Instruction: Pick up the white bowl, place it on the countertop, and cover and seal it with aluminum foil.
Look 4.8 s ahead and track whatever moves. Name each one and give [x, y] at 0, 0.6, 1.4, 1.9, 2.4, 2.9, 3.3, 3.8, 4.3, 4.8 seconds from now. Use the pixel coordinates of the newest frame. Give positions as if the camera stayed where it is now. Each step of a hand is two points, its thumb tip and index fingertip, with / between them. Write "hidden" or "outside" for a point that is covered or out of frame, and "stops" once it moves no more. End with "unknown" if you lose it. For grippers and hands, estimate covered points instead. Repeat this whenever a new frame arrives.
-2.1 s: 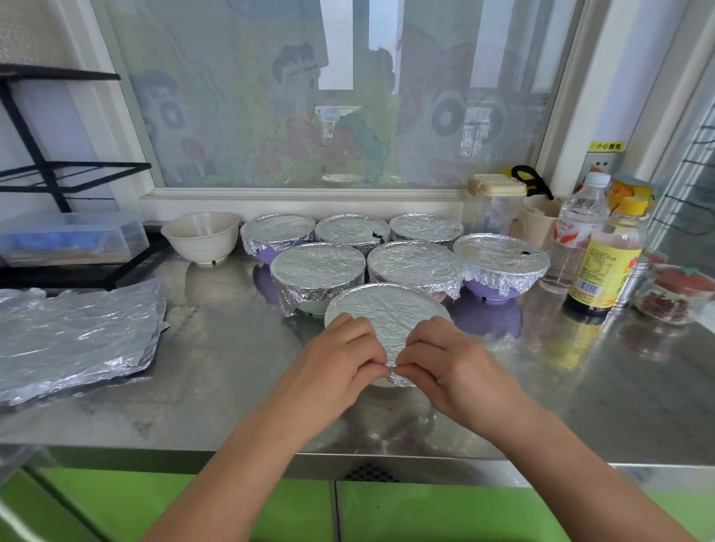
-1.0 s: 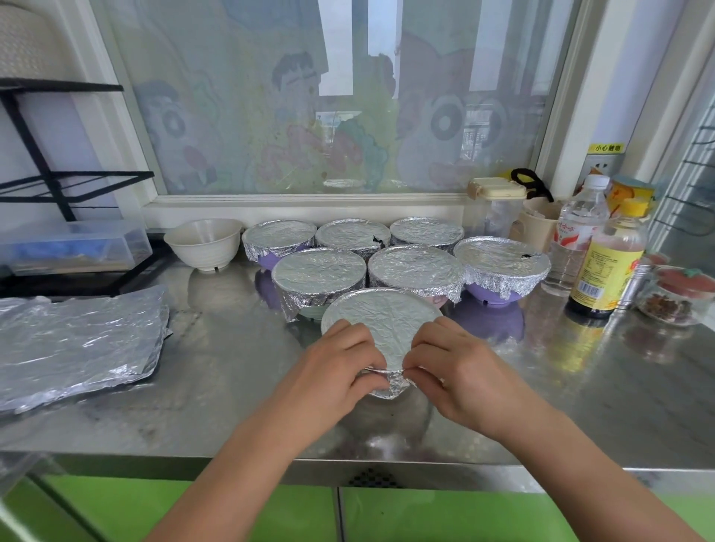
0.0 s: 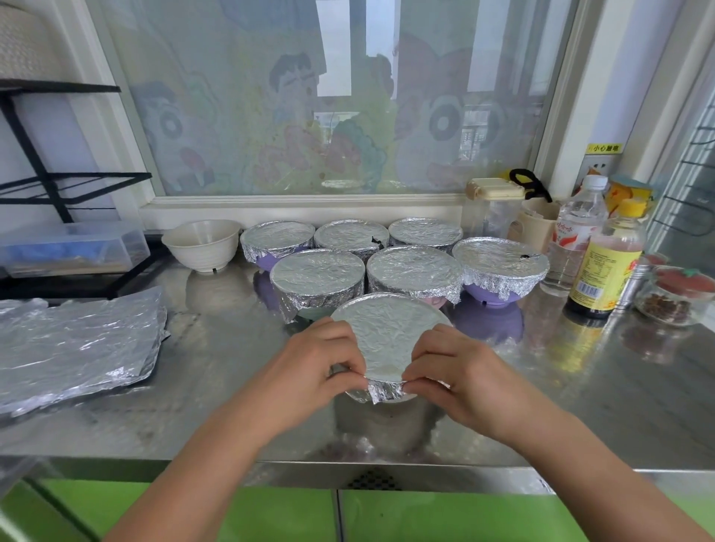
foil-covered white bowl: [390, 341] [386, 341] [384, 343] [386, 342] [384, 343] [372, 351] [358, 352] [359, 350] stops
left hand: [376, 383]/[366, 373] [386, 388]/[375, 384] [389, 388]/[373, 377] [386, 390]/[376, 372] [380, 389]/[368, 380] [367, 398]/[355, 394] [352, 399]/[338, 393] [361, 398]/[351, 392] [362, 393]/[353, 390] [380, 392]/[365, 387]
right hand: [401, 380]/[404, 380] [383, 379]/[390, 384] [394, 381]/[395, 379] [408, 370]/[409, 372] [408, 374]/[408, 375] [396, 386]/[397, 384] [396, 384]/[391, 371] [391, 387]/[390, 375] [400, 377]/[397, 364] [389, 382]/[387, 373]

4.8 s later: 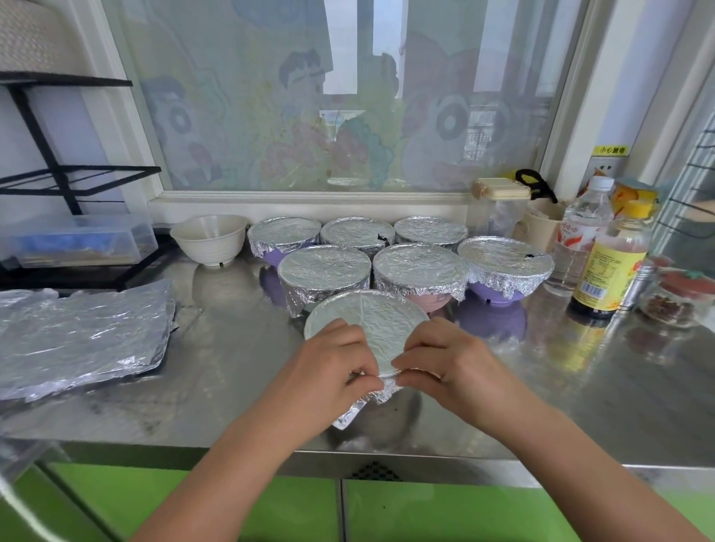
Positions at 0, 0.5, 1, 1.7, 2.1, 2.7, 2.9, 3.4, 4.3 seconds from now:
foil-covered white bowl: [368, 338] [367, 331] [365, 331] [374, 328] [379, 331] [381, 332] [388, 334] [566, 332] [598, 319]
left hand: [388, 384]/[373, 379] [385, 376]/[368, 369] [381, 373]/[369, 370] [383, 370]/[367, 364] [377, 378]/[352, 297] [374, 381]/[344, 305] [384, 383]/[349, 313] [563, 378]/[517, 301] [548, 346]/[552, 306]
right hand: [396, 374]/[394, 366] [400, 359]/[402, 362] [406, 355]/[408, 356] [397, 364]/[400, 359] [415, 373]/[436, 295] [423, 383]/[427, 304] [427, 383]/[429, 307] [619, 388]/[595, 320] [616, 374]/[612, 312]

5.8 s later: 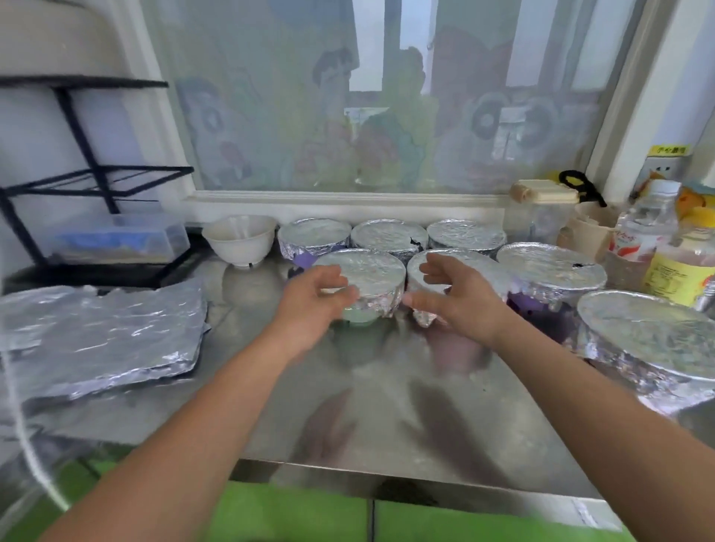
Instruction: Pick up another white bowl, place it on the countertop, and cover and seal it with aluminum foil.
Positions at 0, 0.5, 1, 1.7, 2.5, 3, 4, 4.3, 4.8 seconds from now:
white bowl with food: [240, 240] [237, 240] [235, 246] [339, 353] [384, 364] [384, 364] [384, 364] [384, 364] hidden
aluminum foil sheet: [112, 338] [112, 338] [112, 338] [112, 338] [104, 337] [109, 335] [182, 290] [344, 316] [410, 357]
left hand: [355, 292]/[343, 273] [202, 230]/[202, 239] [188, 246]/[183, 239] [274, 373]/[279, 380] [192, 344]/[187, 334] [157, 360]/[161, 365] [186, 323]/[193, 319] [232, 282]/[248, 291] [410, 366]/[389, 308]
right hand: [401, 300]/[422, 257] [257, 233]/[261, 240] [257, 230]/[256, 235] [406, 347]/[401, 379] [379, 283]/[391, 298] [210, 325]/[223, 338] [238, 296]/[233, 287] [416, 324]/[415, 319] [445, 346]/[490, 317]

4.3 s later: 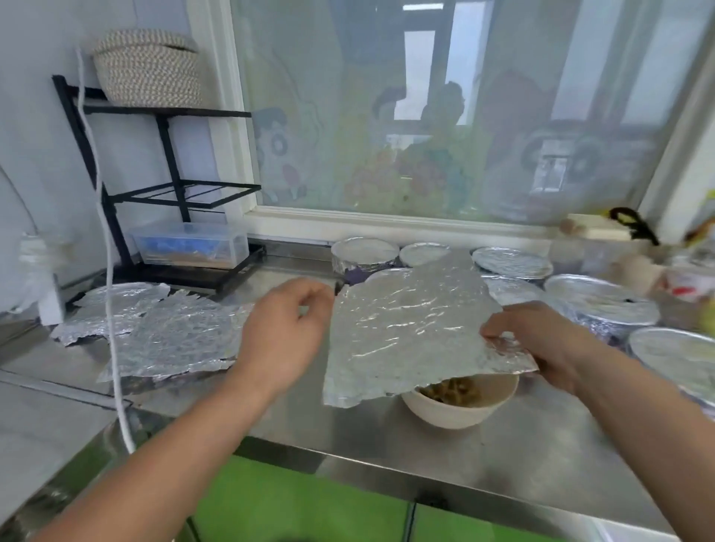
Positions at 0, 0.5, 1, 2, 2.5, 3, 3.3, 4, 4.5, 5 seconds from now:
aluminum foil sheet: [416, 330] [471, 374] [458, 388] [455, 385] [450, 381] [447, 381] [450, 381] [448, 378] [470, 382] [466, 383]
foil-covered green bowl: [389, 276] [389, 276] [389, 276] [410, 294] [343, 292] [327, 288] [312, 287] [320, 276] stops
foil-covered pink bowl: [516, 294] [516, 294] [516, 294] [516, 294] [516, 294] [516, 294] [516, 294] [516, 294] [516, 294] [498, 307]
left hand: [327, 289]/[336, 298] [477, 382]/[452, 326] [469, 349]/[424, 315] [370, 298]/[372, 303] [302, 293]/[306, 301] [288, 293]/[293, 300] [281, 291]/[287, 301] [301, 283]/[311, 297] [489, 412]/[471, 310] [475, 426]/[471, 327]
right hand: [482, 344]/[481, 339] [510, 367]/[554, 345] [445, 352]/[448, 314] [435, 413]/[437, 312] [430, 412]/[432, 308] [429, 408]/[433, 309] [430, 408]/[434, 309] [429, 406]/[434, 307] [502, 299]/[515, 282] [546, 321]/[546, 332]

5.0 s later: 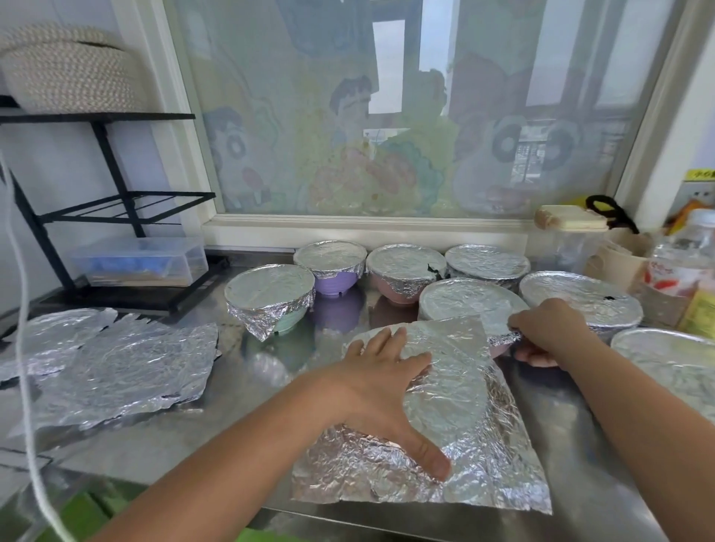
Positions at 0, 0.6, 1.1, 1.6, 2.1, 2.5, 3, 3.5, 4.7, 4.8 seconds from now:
aluminum foil sheet: [430, 411] [438, 431] [437, 425] [441, 417] [436, 436] [435, 427] [452, 395] [446, 394] [453, 392] [460, 398]
foil-covered pink bowl: [473, 312] [393, 309] [358, 309] [340, 306] stops
left hand: [437, 470]/[434, 345] [444, 490]/[439, 358] [443, 484]/[439, 355] [441, 476]/[438, 355] [449, 498]/[431, 347] [446, 506]/[404, 353] [453, 453]/[422, 324] [439, 432]/[431, 318] [499, 438]/[437, 358] [480, 461]/[434, 351]
right hand: [520, 328]/[520, 341] [432, 319]/[437, 323] [399, 312]/[424, 325] [369, 303]/[385, 313] [424, 370]/[424, 345] [429, 434]/[441, 344] [497, 467]/[459, 321] [478, 442]/[446, 314] [442, 338]/[438, 335] [449, 334]/[454, 335]

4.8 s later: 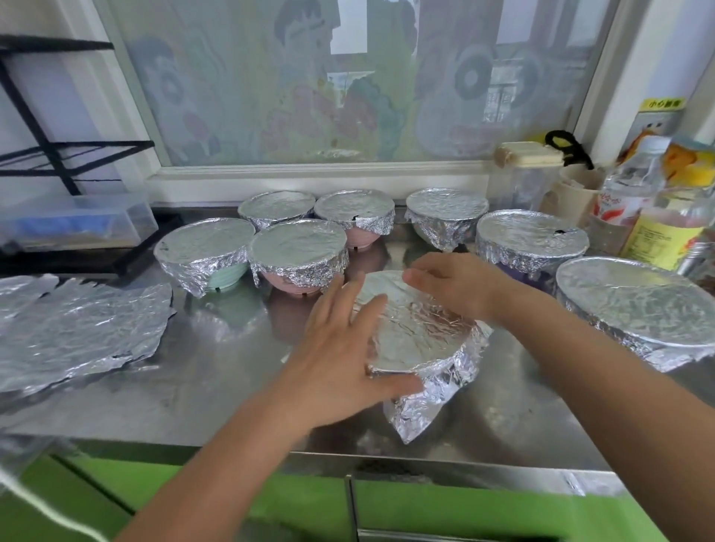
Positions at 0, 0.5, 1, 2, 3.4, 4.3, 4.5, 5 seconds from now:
white bowl with food: [411, 330] [398, 323] [401, 327] [381, 324] [390, 325] [383, 319] stops
aluminum foil sheet: [411, 332] [401, 326] [407, 329] [381, 325] [399, 327] [383, 321] stops
left hand: [424, 384]/[385, 289] [382, 303]/[353, 274] [420, 292]/[359, 275] [338, 281]/[332, 281] [427, 310]/[380, 273] [342, 295]/[335, 280] [332, 291]/[328, 275] [384, 360]/[380, 353]
right hand: [401, 272]/[408, 275] [407, 258]/[402, 272] [401, 266]/[394, 262] [408, 277]/[414, 287] [373, 278]/[360, 264] [392, 270]/[404, 296] [405, 268]/[401, 266] [391, 355]/[388, 353]

